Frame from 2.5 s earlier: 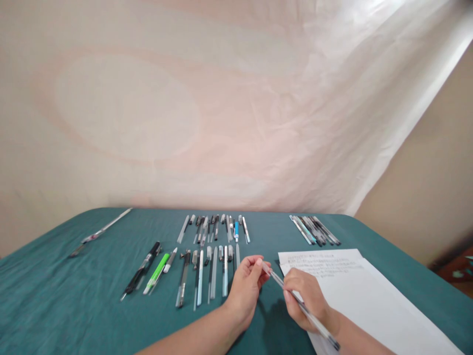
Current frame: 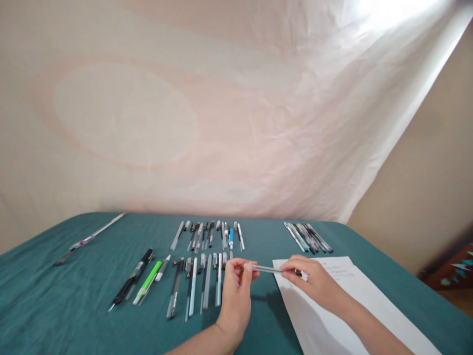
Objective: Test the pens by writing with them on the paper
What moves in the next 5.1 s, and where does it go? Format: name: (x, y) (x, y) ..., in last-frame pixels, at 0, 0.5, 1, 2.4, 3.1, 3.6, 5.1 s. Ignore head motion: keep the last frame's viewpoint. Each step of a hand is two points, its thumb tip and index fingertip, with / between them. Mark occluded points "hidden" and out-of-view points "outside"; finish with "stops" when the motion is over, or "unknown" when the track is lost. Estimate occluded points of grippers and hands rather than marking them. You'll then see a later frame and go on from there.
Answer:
clear gray pen with black end: (275, 270) (291, 233) (289, 231) hidden hidden hidden hidden
white and pale blue pen: (241, 237) (241, 237) (241, 237) (255, 246) (266, 260) (268, 261) (257, 256)
left hand: (250, 265)/(248, 265) (261, 281)/(258, 270) (263, 291)/(264, 277) (263, 274)/(261, 270) (267, 274)/(270, 281) (266, 276)/(272, 280) (259, 272)/(263, 276)
right hand: (286, 275)/(283, 277) (296, 240)/(297, 245) (293, 236)/(295, 236) (255, 249)/(250, 247) (288, 222)/(288, 221) (290, 220)/(287, 219) (237, 233)/(236, 236)

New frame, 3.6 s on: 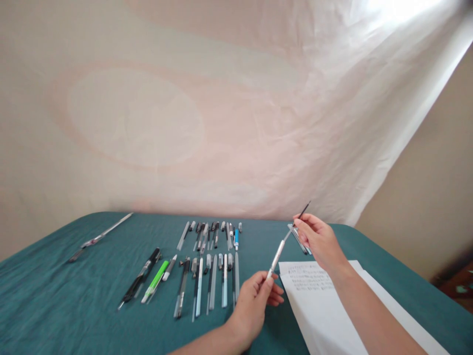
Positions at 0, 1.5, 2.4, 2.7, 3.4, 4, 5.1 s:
white and pale blue pen: (275, 262) (263, 257) (265, 258) stops
left hand: (274, 277)/(279, 282) (266, 274)/(270, 278) (267, 272)/(272, 279) (269, 272)/(275, 280) stops
right hand: (298, 221)/(295, 220) (243, 234)/(242, 237) (272, 229)/(268, 228) (280, 227)/(275, 224) (277, 230)/(272, 229) (275, 237)/(271, 236) (274, 235)/(268, 237)

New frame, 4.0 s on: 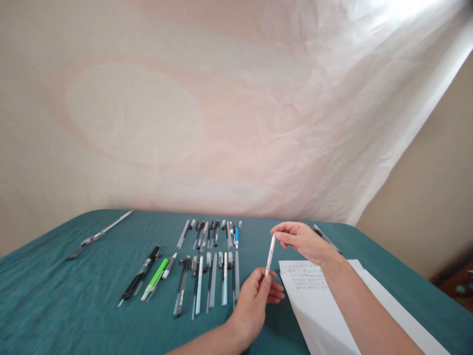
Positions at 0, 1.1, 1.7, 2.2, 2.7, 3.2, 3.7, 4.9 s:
white and pale blue pen: (270, 258) (269, 258) (269, 258) (269, 259) (269, 258) (269, 258) (273, 260) (376, 284)
left hand: (272, 273)/(275, 279) (271, 273)/(277, 279) (271, 273)/(276, 279) (272, 273)/(277, 280) (271, 272)/(277, 279) (271, 272)/(277, 281) (277, 279)/(285, 283) (308, 332)/(313, 317)
right hand: (276, 235)/(272, 234) (275, 234)/(269, 236) (275, 231)/(267, 234) (274, 231)/(267, 235) (274, 232)/(270, 238) (272, 231)/(266, 236) (277, 256)/(264, 253) (352, 280)/(358, 289)

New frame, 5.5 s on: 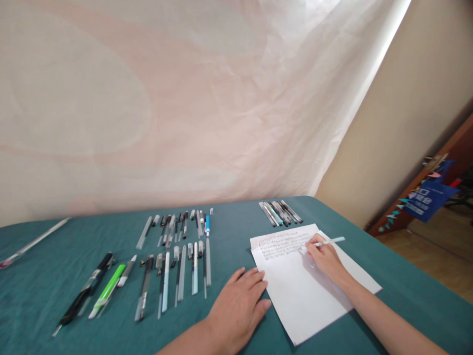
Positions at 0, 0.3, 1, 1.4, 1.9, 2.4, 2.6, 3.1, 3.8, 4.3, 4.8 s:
white and pale blue pen: (324, 244) (324, 243) (324, 244) (325, 243) (324, 243) (326, 240) (295, 236) (206, 214) (202, 217) (226, 225) (235, 267)
clear pen cap: (211, 211) (211, 211) (211, 211) (211, 211) (211, 211) (211, 211) (211, 211) hidden hidden (227, 224) (231, 256)
right hand: (309, 245)/(312, 251) (311, 246)/(312, 251) (310, 245)/(312, 251) (310, 245)/(312, 251) (311, 245)/(313, 251) (310, 240)/(313, 248) (290, 230)/(284, 232) (211, 218)/(207, 213) (210, 221)/(205, 215) (229, 226)/(229, 222) (238, 263)/(237, 262)

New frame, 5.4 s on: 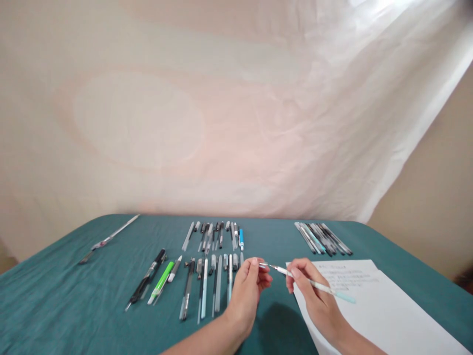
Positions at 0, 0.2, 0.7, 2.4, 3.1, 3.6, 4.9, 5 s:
white and pale blue pen: (312, 283) (310, 282) (305, 288) hidden (297, 239) stops
clear pen cap: (262, 264) (264, 267) (272, 273) hidden hidden hidden hidden hidden
bright blue pen barrel: (242, 238) (242, 238) (242, 238) (242, 238) (242, 238) (241, 236) (267, 264) (269, 266)
left hand: (255, 260)/(264, 265) (258, 261)/(267, 266) (263, 266)/(273, 272) (266, 271)/(273, 274) (268, 272)/(275, 278) (265, 270)/(269, 279) (275, 276)/(276, 280) (276, 278)/(277, 284)
right hand: (296, 271)/(291, 279) (295, 272)/(290, 281) (288, 280)/(287, 288) unknown

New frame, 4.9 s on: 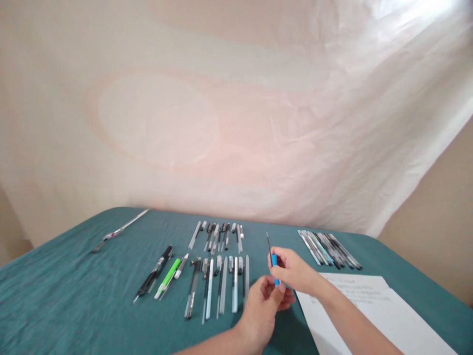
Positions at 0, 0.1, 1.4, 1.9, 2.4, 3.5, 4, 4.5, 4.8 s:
bright blue pen barrel: (276, 269) (279, 272) (286, 283) (285, 283) (287, 282) (293, 283) (293, 284) (290, 281) (288, 284)
black ink refill: (269, 245) (270, 242) (288, 257) (289, 257) (289, 257) (297, 257) (298, 257) (295, 257) (291, 259)
small pen spring: hidden hidden hidden hidden (258, 239) (300, 242) (303, 239) (298, 246) (293, 246)
left hand: (285, 283)/(285, 287) (287, 285)/(286, 291) (296, 299)/(292, 297) (295, 301)/(290, 298) (295, 299)/(290, 298) (302, 298)/(296, 300) (302, 299)/(296, 301) (297, 297)/(294, 298) (298, 299)/(293, 298)
right hand: (277, 271)/(274, 270) (276, 266)/(274, 265) (262, 241)/(261, 241) (244, 239)/(243, 235) (260, 234)/(261, 235) (304, 235)/(301, 234) (308, 232)/(305, 231) (302, 241)/(297, 237) (288, 230)/(285, 236)

